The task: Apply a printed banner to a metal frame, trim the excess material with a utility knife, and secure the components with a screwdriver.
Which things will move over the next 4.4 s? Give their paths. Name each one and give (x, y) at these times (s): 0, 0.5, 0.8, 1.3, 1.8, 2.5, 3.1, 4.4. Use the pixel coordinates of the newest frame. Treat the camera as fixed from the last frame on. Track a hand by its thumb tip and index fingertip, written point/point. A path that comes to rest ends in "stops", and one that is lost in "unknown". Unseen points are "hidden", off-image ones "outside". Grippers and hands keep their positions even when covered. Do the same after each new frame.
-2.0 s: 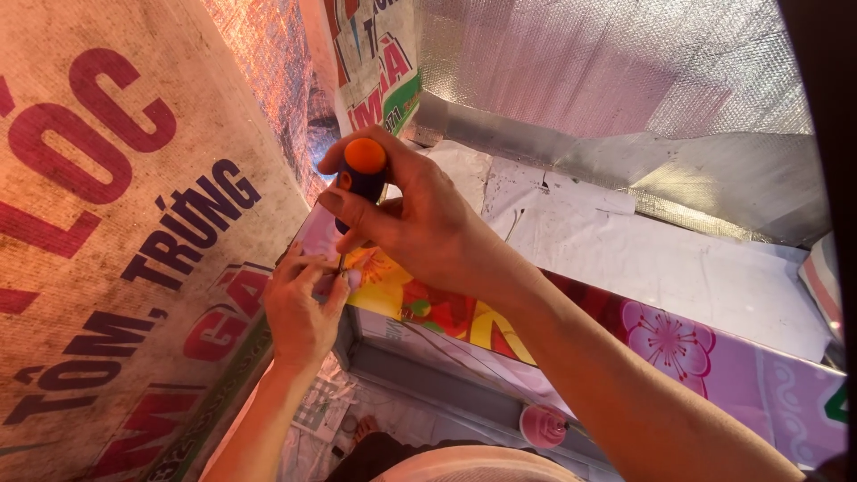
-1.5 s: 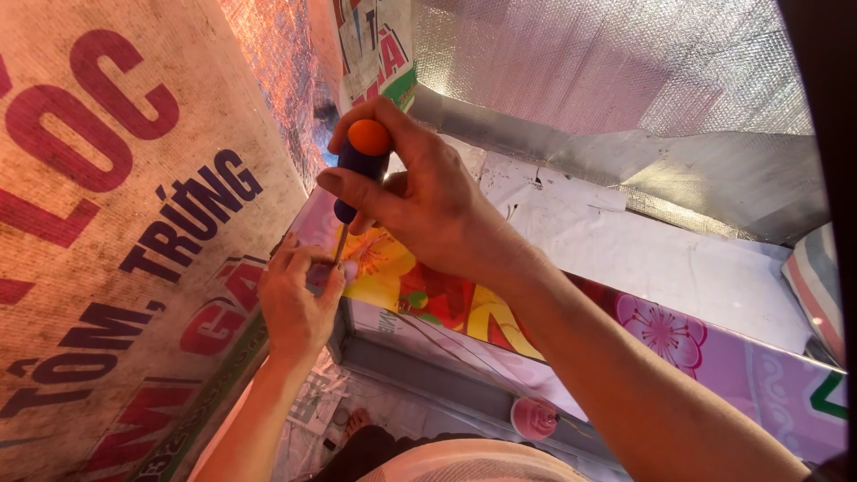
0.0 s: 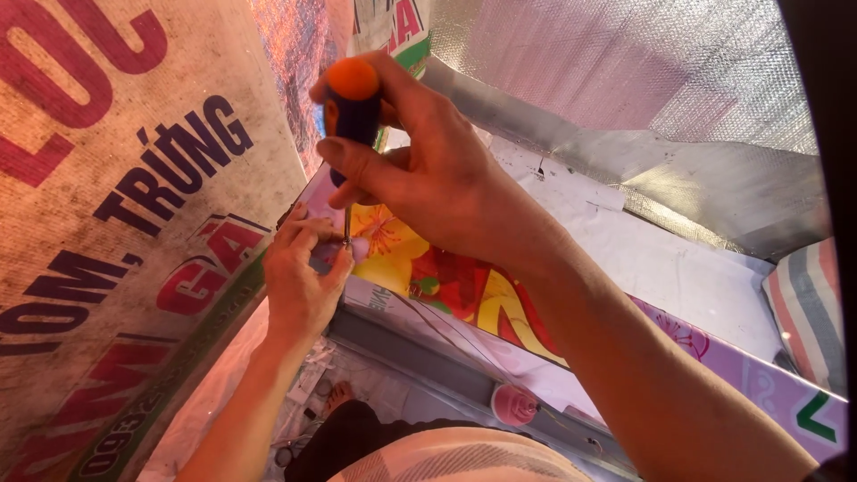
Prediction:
screwdriver with blue and orange handle: (352, 127) (389, 127) (384, 126) (541, 102) (480, 345) (474, 361) (462, 350) (657, 457)
left hand: (346, 247)/(336, 235) (350, 251)/(344, 241) (351, 252)/(347, 243) (368, 253)/(352, 245) (371, 250)/(362, 241) (369, 254)/(345, 251) (370, 261)/(350, 251) (503, 370)/(468, 322)
right hand: (320, 147)/(321, 98) (328, 124)/(397, 107) (324, 118)/(400, 100) (491, 81)/(542, 84) (480, 369)/(470, 292) (479, 385)/(473, 296) (466, 373)/(472, 293) outside/(665, 383)

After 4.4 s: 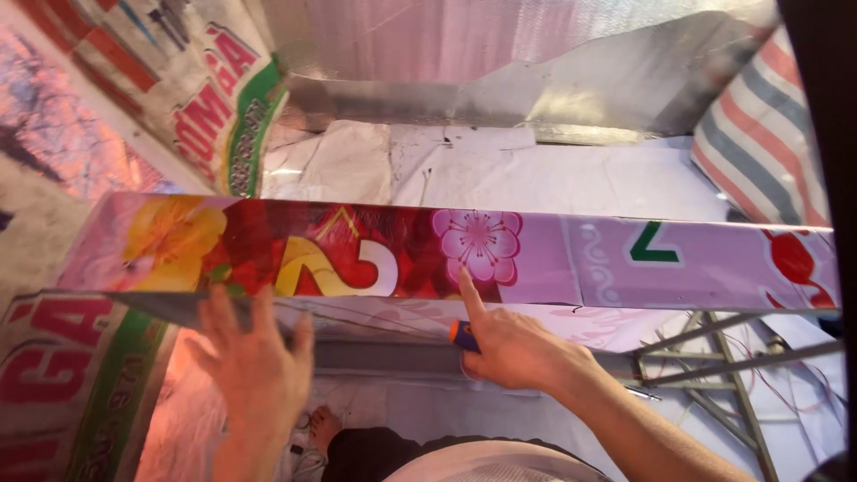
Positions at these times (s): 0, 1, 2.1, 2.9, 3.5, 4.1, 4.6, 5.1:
screwdriver with blue and orange handle: (466, 336) (454, 351) (592, 296) (467, 359) (651, 468) outside outside outside
pink printed banner: (469, 254) (469, 254) (469, 254) (469, 254) (469, 254) (469, 254) (626, 263) (614, 284)
left hand: (306, 317)/(262, 286) outside outside outside (528, 405)/(532, 425) outside outside outside
right hand: (465, 360)/(461, 267) (456, 371)/(446, 275) (524, 266)/(562, 280) (452, 361)/(457, 284) (609, 472)/(592, 449) outside outside outside

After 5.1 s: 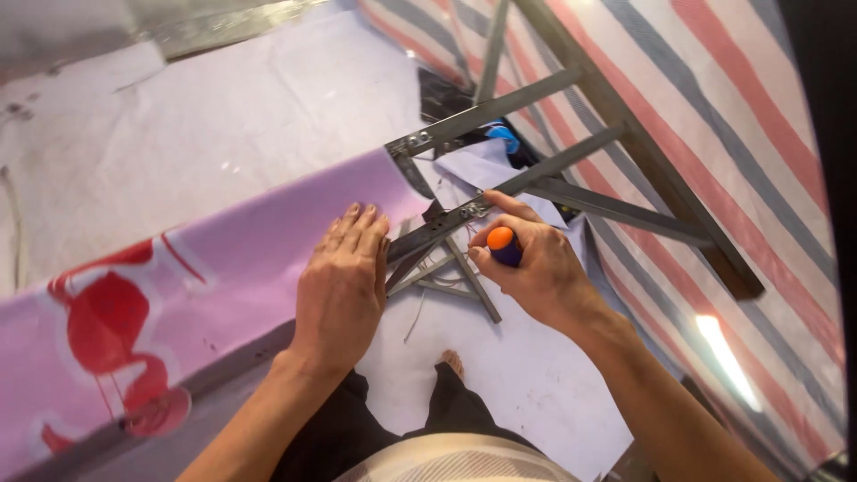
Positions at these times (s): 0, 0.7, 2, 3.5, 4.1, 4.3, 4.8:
screwdriver with blue and orange handle: (506, 249) (512, 265) (495, 271) (494, 273) (500, 254) (500, 219) (471, 205)
pink printed banner: (188, 301) (156, 307) (163, 300) (156, 303) (160, 300) (164, 304) (170, 301)
left hand: (386, 250)/(386, 224) (410, 275)/(413, 247) (425, 246)/(420, 246) (435, 265)/(446, 243) (434, 278)/(445, 242) (435, 287)/(447, 245) (437, 289)/(444, 247)
right hand: (479, 257)/(476, 245) (505, 281)/(495, 268) (488, 285)/(483, 271) (491, 286)/(485, 275) (490, 272)/(485, 257) (470, 244)/(468, 231) (455, 231)/(451, 220)

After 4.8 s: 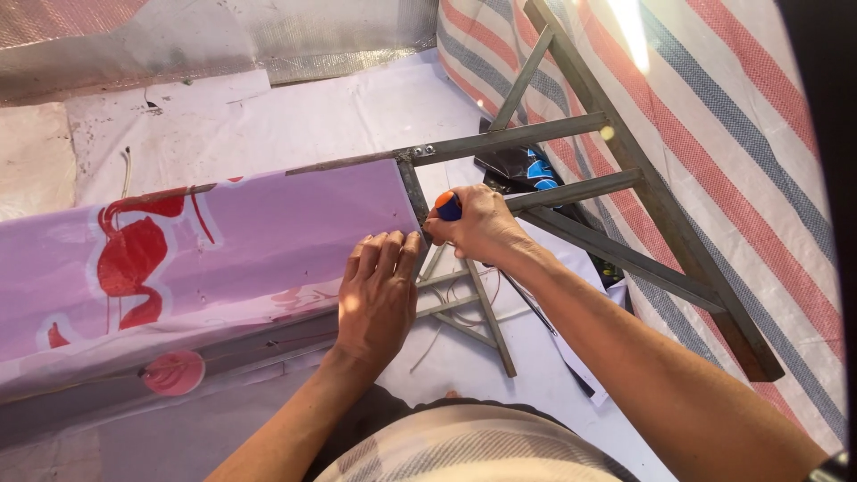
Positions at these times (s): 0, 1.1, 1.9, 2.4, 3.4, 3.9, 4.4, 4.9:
screwdriver with blue and orange handle: (451, 209) (438, 202) (462, 229) (460, 230) (455, 254) (426, 248) (447, 250) (461, 255)
pink printed banner: (201, 261) (196, 260) (182, 264) (178, 263) (226, 241) (223, 232) stops
left hand: (405, 280)/(414, 239) (406, 265)/(412, 245) (418, 236)/(420, 225) (415, 230)/(418, 220) (409, 213)/(407, 204) (402, 210)/(404, 206) (405, 219)/(407, 210) (410, 224)/(414, 215)
right hand: (432, 230)/(432, 221) (426, 225)/(428, 219) (425, 228)/(429, 226) (414, 224)/(427, 224) (415, 243)/(424, 253) (397, 244)/(407, 245) (424, 245)/(427, 252) (428, 230)/(432, 245)

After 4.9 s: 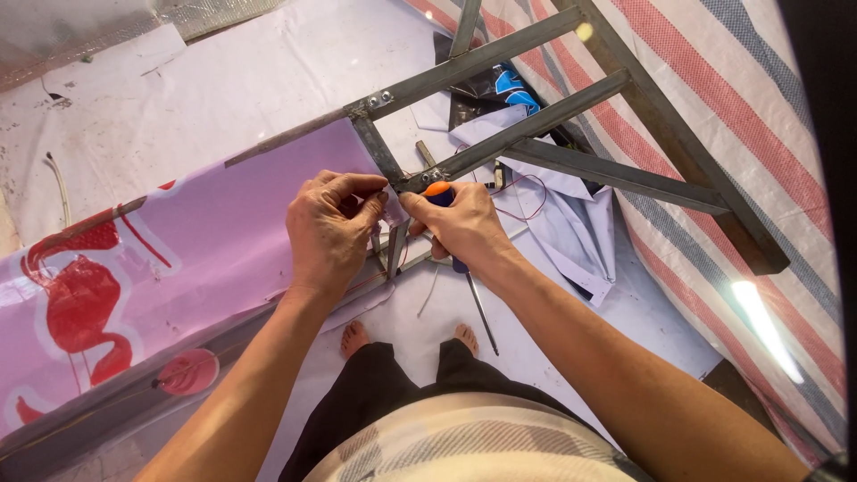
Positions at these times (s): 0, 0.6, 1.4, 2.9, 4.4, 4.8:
screwdriver with blue and orange handle: (447, 218) (444, 215) (443, 214) (437, 214) (448, 194) (427, 178)
left hand: (383, 196)/(385, 185) (387, 189)/(387, 174) (386, 187)/(387, 180) (388, 201)/(391, 202) (381, 186)/(383, 189) (381, 176)/(383, 183)
right hand: (405, 199)/(413, 214) (401, 209)/(406, 207) (402, 206)/(402, 197) (400, 208)/(401, 203) (411, 197)/(412, 187) (397, 191)/(388, 171)

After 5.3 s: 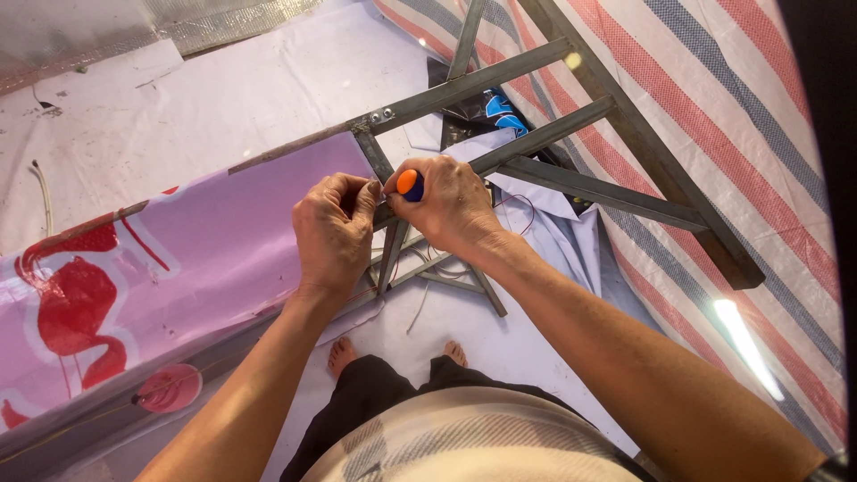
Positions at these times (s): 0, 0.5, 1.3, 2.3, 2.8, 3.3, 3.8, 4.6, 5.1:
screwdriver with blue and orange handle: (411, 186) (413, 193) (409, 193) (438, 199) (434, 192) (432, 195) (432, 195) (438, 212) (437, 209)
left hand: (378, 183)/(377, 194) (372, 184)/(374, 197) (369, 187)/(370, 202) (379, 198)/(382, 212) (386, 210)/(388, 203) (381, 210)/(388, 200) (388, 212)/(398, 208) (391, 211)/(402, 206) (399, 214)/(408, 204)
right hand: (392, 200)/(388, 191) (385, 201)/(386, 195) (388, 201)/(386, 195) (411, 205)/(407, 192) (407, 204)/(404, 191) (407, 208)/(404, 194) (405, 209)/(405, 196) (406, 217)/(409, 220) (414, 215)/(418, 212)

